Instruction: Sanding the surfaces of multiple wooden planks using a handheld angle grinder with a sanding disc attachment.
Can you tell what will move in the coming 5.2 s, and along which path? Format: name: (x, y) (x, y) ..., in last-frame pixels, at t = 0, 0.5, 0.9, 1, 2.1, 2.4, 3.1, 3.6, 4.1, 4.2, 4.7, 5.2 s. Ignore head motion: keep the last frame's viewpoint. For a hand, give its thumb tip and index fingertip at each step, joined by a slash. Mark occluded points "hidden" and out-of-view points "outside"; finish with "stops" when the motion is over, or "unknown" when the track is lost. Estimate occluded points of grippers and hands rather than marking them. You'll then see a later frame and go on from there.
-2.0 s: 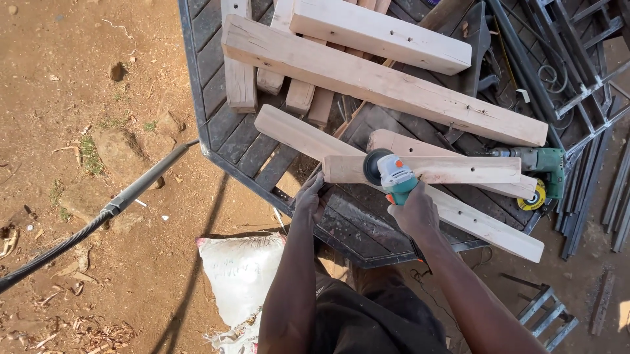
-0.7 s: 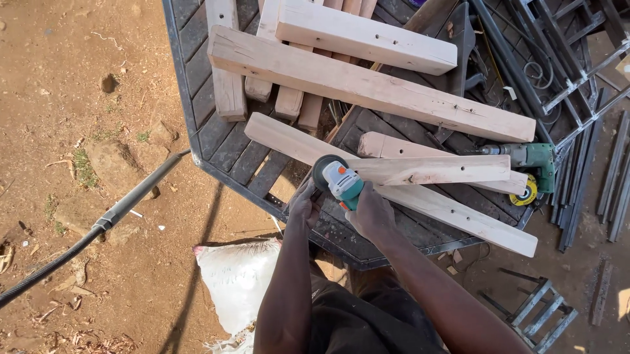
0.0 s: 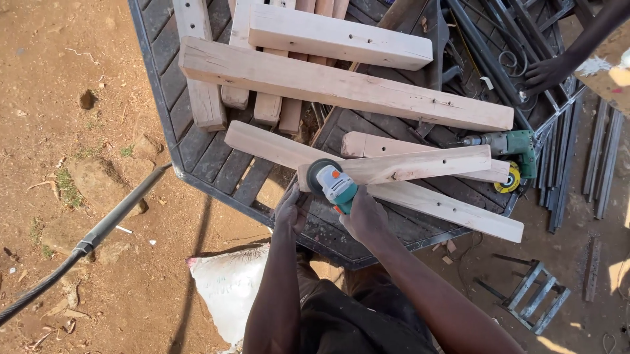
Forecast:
teal and white angle grinder: (337, 187) (376, 179) (341, 178) (362, 178) (343, 186) (332, 183) (382, 179) (340, 180) (328, 184) (336, 181) (332, 188) (409, 183)
left hand: (297, 184)/(300, 182) (295, 185)/(300, 181) (295, 186)/(298, 183) (295, 186)/(298, 183) (294, 188)/(295, 183) (296, 189)/(297, 184) (291, 162)/(301, 175) (252, 168)/(298, 172) (249, 170)/(297, 172) (248, 168)/(298, 171) (246, 170)/(296, 171) (311, 173)/(297, 173)
right hand: (345, 214)/(358, 194) (375, 210)/(394, 191) (351, 205)/(364, 184) (367, 205)/(385, 185) (351, 213)/(362, 194) (344, 211)/(353, 193) (381, 207)/(397, 192) (349, 206)/(360, 190) (340, 210)/(349, 194) (347, 209)/(356, 192) (344, 215)/(353, 196) (404, 210)/(422, 198)

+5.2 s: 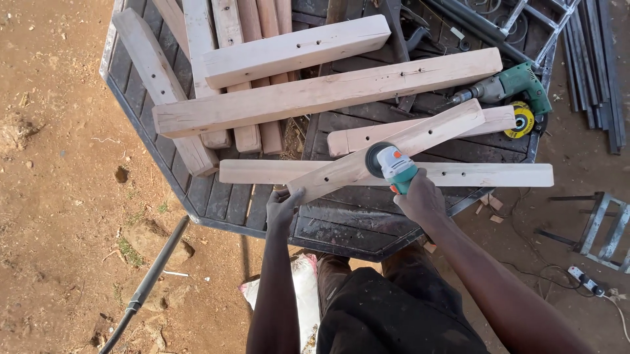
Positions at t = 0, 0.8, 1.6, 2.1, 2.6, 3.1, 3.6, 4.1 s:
teal and white angle grinder: (397, 167) (422, 162) (444, 151) (447, 135) (518, 115) (527, 179) (445, 166) (364, 171)
curved wooden plank with drilled holes: (386, 152) (384, 152) (399, 149) (388, 151) (384, 152) stops
left hand: (302, 186)/(292, 189) (308, 188)/(292, 183) (352, 190)/(325, 186) (348, 186)/(329, 189) (345, 185)/(297, 184) (318, 182)/(305, 190) (297, 193)/(311, 215) (292, 181)/(280, 188)
right hand: (399, 195)/(415, 178) (424, 189)/(438, 174) (447, 177)/(458, 165) (449, 163)/(465, 147) (503, 146)/(528, 136) (508, 206)/(533, 198) (441, 199)/(457, 185) (378, 196)/(385, 181)

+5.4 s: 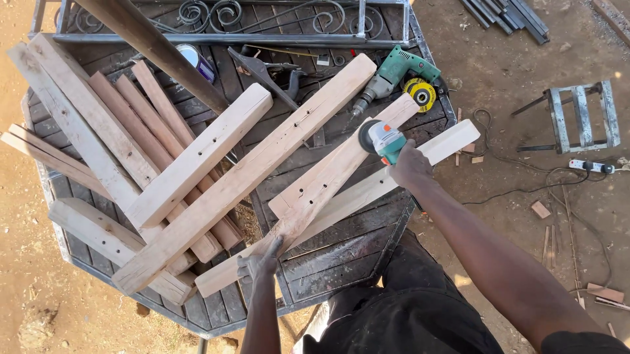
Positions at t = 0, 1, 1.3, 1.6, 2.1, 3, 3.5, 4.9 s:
teal and white angle grinder: (387, 142) (361, 157) (371, 149) (370, 155) (400, 141) (384, 140) (389, 134) (329, 201)
left hand: (287, 238)/(242, 260) (284, 241)/(240, 260) (285, 245)/(240, 259) (285, 245)/(238, 257) (283, 241)/(238, 259) (275, 255)/(236, 264) (275, 250)/(236, 259) (282, 238)/(239, 256)
right hand: (393, 166)/(407, 149) (371, 183)/(382, 164) (378, 175)/(390, 157) (374, 179)/(390, 162) (398, 169)/(417, 148) (389, 166)/(400, 151) (392, 160)/(404, 146) (346, 222)/(349, 201)

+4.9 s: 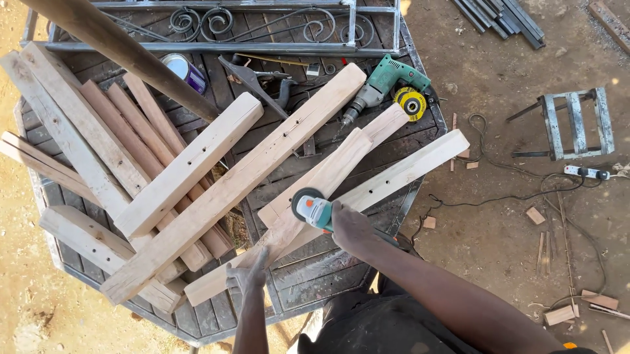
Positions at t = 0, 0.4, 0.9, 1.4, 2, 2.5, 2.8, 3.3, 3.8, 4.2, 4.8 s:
teal and white angle grinder: (317, 211) (351, 173) (300, 225) (301, 224) (280, 245) (263, 267) (255, 270) (321, 216) (263, 265) (253, 260) (312, 218)
curved wooden plank with drilled holes: (311, 199) (315, 195) (313, 197) (309, 198) (295, 213) (286, 227) stops
left hand: (270, 248)/(228, 266) (269, 249)/(232, 264) (261, 249)/(230, 263) (260, 263)/(232, 268) (263, 281)/(232, 268) stops
right hand: (334, 233)/(337, 212) (361, 200)/(368, 183) (320, 240)/(320, 222) (318, 245)/(322, 220) (301, 268)/(300, 242) (282, 285)/(278, 258) (277, 288)/(272, 259) (329, 247)/(341, 212) (282, 284)/(280, 255) (273, 278)/(268, 250) (317, 247)/(332, 209)

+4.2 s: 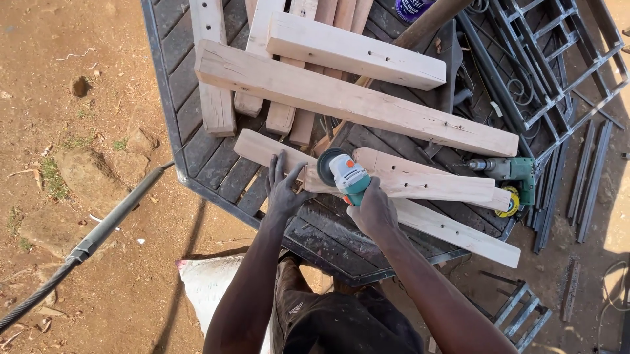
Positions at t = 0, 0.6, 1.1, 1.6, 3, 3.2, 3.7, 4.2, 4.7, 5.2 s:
teal and white angle grinder: (349, 177) (424, 200) (368, 185) (393, 198) (423, 207) (385, 201) (340, 194) (340, 186) (334, 190) (413, 194)
right hand: (353, 207)/(368, 183) (406, 223)/(442, 210) (369, 216)/(387, 194) (385, 226)/(409, 210) (406, 232)/(432, 221) (380, 229)/(399, 213) (347, 222)/(360, 202) (346, 217)/(360, 195) (344, 219)/(356, 198) (399, 220)/(427, 207)

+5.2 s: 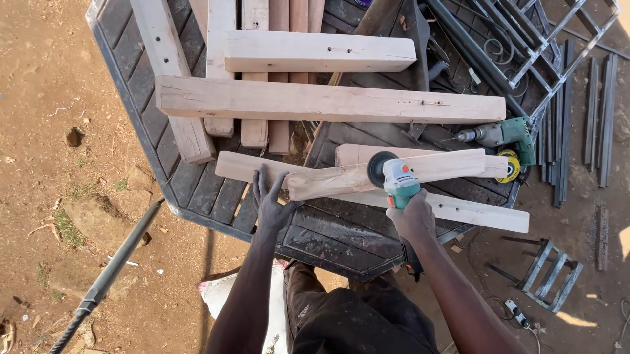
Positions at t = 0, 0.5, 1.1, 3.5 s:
teal and white angle grinder: (400, 182) (349, 192) (349, 193) (364, 188)
left hand: (306, 202)/(288, 172) (306, 201)/(287, 170) (306, 200)/(286, 170) (282, 191)/(284, 185)
right hand: (390, 211)/(417, 192) (359, 220)/(369, 202) (360, 222)/(371, 204) (364, 217)/(382, 200)

